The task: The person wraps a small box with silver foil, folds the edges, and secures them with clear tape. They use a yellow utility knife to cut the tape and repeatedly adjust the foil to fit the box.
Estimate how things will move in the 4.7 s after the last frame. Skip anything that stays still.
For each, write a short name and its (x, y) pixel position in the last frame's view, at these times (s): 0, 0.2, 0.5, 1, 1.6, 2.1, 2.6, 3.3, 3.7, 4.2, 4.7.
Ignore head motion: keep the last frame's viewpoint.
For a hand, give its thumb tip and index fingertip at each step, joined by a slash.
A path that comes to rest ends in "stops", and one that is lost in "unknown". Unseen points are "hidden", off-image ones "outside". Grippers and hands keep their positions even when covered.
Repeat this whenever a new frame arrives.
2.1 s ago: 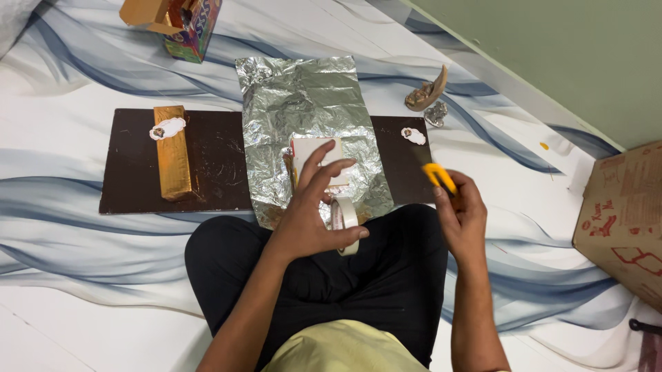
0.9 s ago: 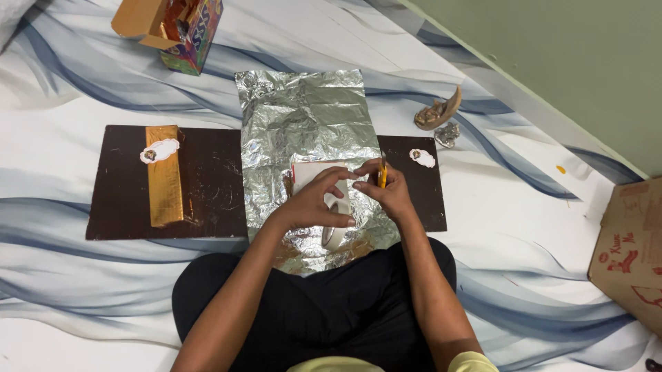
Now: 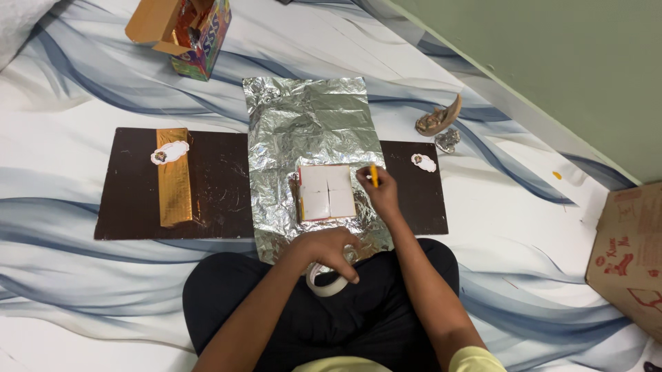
roll of clear tape: (327, 277) (328, 276) (329, 276) (328, 275) (326, 269) (318, 265) stops
yellow utility knife: (374, 177) (365, 180) (364, 180) (368, 182) (373, 175) (379, 176) (369, 181) (361, 187) stops
left hand: (350, 279)/(357, 245) (352, 281)/(359, 247) (353, 281)/(359, 245) (351, 280)/(357, 243) (346, 271)/(352, 222) (333, 265)/(336, 220) (333, 263)/(337, 219) stops
right hand: (361, 176)/(362, 174) (353, 182)/(354, 176) (351, 183)/(352, 178) (352, 186)/(351, 181) (357, 178)/(357, 179) (363, 176)/(362, 173) (355, 181)/(355, 179) (349, 192)/(349, 181) (349, 190)/(352, 183) (348, 188)/(349, 180) (345, 191)/(353, 189)

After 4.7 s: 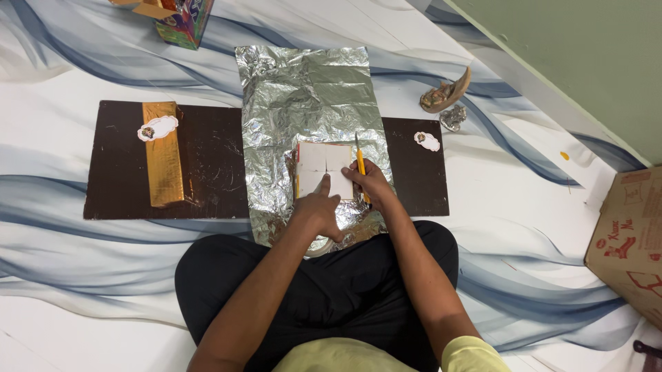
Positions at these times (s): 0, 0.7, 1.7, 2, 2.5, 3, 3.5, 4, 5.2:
roll of clear tape: (319, 244) (318, 226) (369, 274) (365, 278) (357, 275) (370, 311) (378, 300) (387, 292) (390, 294)
yellow utility knife: (361, 166) (388, 188) (417, 238) (416, 239) (439, 262) (436, 251) (435, 258) (444, 269) (443, 261)
left hand: (336, 243)/(335, 197) (338, 221)/(338, 183) (392, 314)/(351, 205) (391, 315)/(357, 211) (384, 301)/(364, 224) (394, 331)/(391, 253) (397, 306)/(397, 236) (418, 303)/(419, 224) (417, 307)/(425, 227)
right hand: (344, 171)/(352, 169) (369, 178)/(371, 178) (390, 253)/(383, 241) (388, 250)/(386, 244) (401, 255)/(404, 254) (394, 254)/(406, 245) (433, 262)/(429, 246) (459, 271)/(458, 258) (460, 260)/(458, 251)

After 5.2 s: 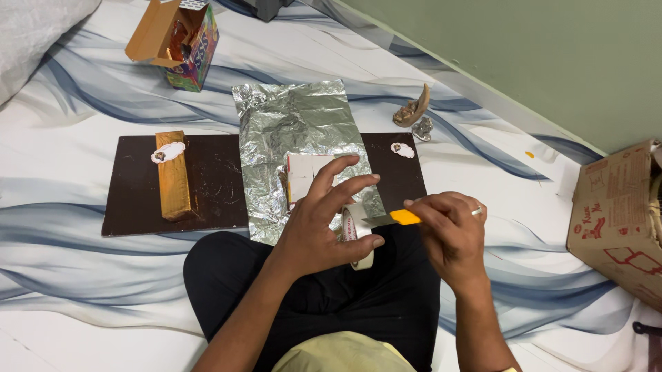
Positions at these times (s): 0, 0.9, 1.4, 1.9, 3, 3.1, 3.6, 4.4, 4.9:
yellow utility knife: (403, 217) (424, 210) (394, 210) (406, 222) (406, 225) (403, 225) (404, 216) (396, 208) (445, 194)
left hand: (381, 246)/(376, 178) (379, 264)/(366, 179) (381, 272)/(373, 184) (386, 265)/(372, 204) (377, 251)/(374, 190) (381, 251)/(377, 190) (385, 253)/(381, 192) (381, 243)/(379, 188) (372, 246)/(369, 179)
right hand: (418, 217)/(410, 204) (411, 210)/(407, 194) (370, 223)/(367, 212) (378, 217)/(380, 214) (411, 229)/(411, 212) (414, 227)/(409, 211) (417, 218)/(408, 201) (413, 208)/(403, 193) (428, 189)/(433, 180)

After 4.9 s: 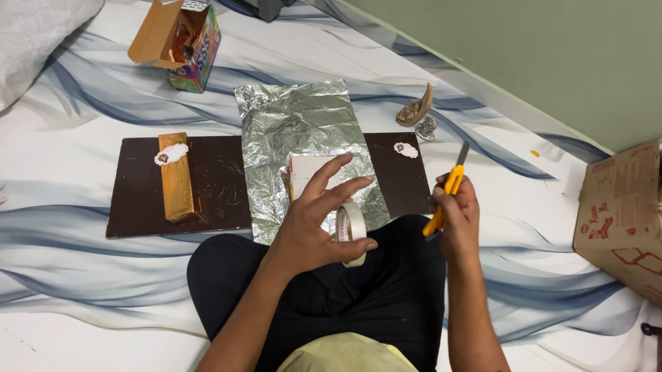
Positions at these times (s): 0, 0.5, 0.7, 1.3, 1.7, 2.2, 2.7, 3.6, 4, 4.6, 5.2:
roll of clear tape: (351, 234) (346, 224) (343, 225) (340, 229) (317, 229) (310, 237) (314, 237) (325, 209) (365, 224) (369, 228) (365, 223)
yellow utility knife: (448, 193) (395, 208) (387, 212) (384, 207) (372, 179) (356, 160) (350, 163) (366, 200) (379, 202) (420, 215) (425, 218)
left hand: (373, 248)/(370, 180) (365, 243)/(360, 185) (364, 244)/(357, 188) (361, 244)/(353, 191) (340, 229)/(329, 196) (330, 234)/(324, 212) (331, 234)/(326, 211) (340, 221)/(327, 175) (375, 263)/(343, 175) (391, 262)/(343, 164) (394, 252)/(348, 165)
right hand: (431, 188)/(436, 180) (365, 210)/(368, 183) (362, 210)/(362, 187) (362, 207)/(367, 198) (350, 178)/(351, 166) (343, 162)/(351, 149) (339, 165)/(344, 149) (348, 195)/(346, 187) (353, 212)/(357, 203) (398, 238)/(385, 195) (393, 231)/(390, 209)

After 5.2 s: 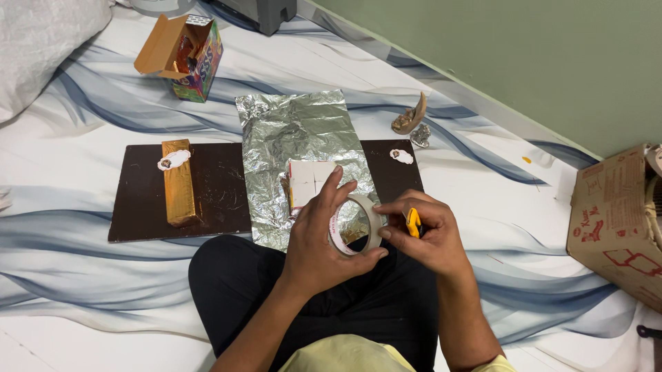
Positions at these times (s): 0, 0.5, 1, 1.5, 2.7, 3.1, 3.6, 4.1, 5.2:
roll of clear tape: (355, 225) (355, 228) (360, 316) (370, 318) (353, 238) (361, 228) (362, 190) (370, 224) (351, 218)
yellow utility knife: (413, 221) (401, 221) (419, 210) (391, 242) (410, 219) (399, 198) (408, 157) (413, 161) (402, 193)
left hand: (383, 253)/(338, 170) (381, 252)/(351, 181) (367, 257)/(362, 231) (349, 338)/(357, 309) (336, 219)/(346, 207) (344, 210)/(352, 193) (354, 169)/(361, 156) (361, 210)/(376, 169) (344, 201)/(362, 168)
right hand: (383, 234)/(379, 213) (389, 224)/(385, 216) (396, 210)/(396, 207) (379, 225)/(374, 226) (378, 228)/(371, 206) (370, 202)/(367, 198) (375, 158)/(375, 157) (380, 171)/(382, 168) (406, 187)/(397, 178)

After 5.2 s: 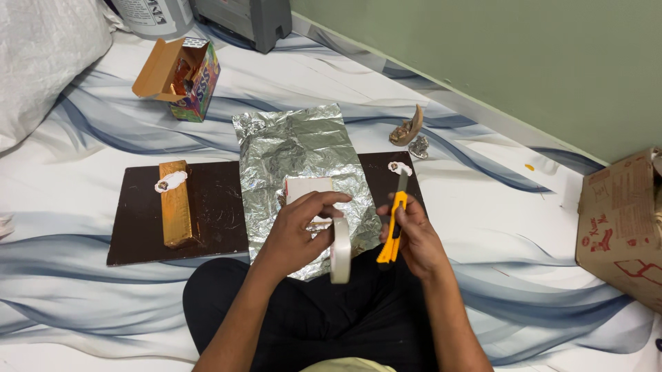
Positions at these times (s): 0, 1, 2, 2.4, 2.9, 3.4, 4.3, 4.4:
roll of clear tape: (340, 249) (353, 270) (355, 292) (352, 279) (341, 264) (336, 264) (331, 256) (327, 256)
yellow utility knife: (396, 217) (389, 224) (386, 226) (422, 216) (397, 229) (378, 226) (354, 201) (354, 198)
left hand: (333, 231)/(349, 198) (348, 247)/(371, 209) (353, 264)/(382, 217) (349, 256)/(374, 209) (338, 246)/(357, 201) (332, 245)/(345, 205) (325, 243)/(331, 211) (322, 247)/(328, 224)
right hand: (400, 211)/(391, 201) (396, 227)/(386, 215) (389, 227)/(381, 216) (407, 224)/(412, 193) (358, 229)/(366, 211) (348, 226)/(352, 208) (339, 209)/(344, 195) (337, 203)/(343, 192)

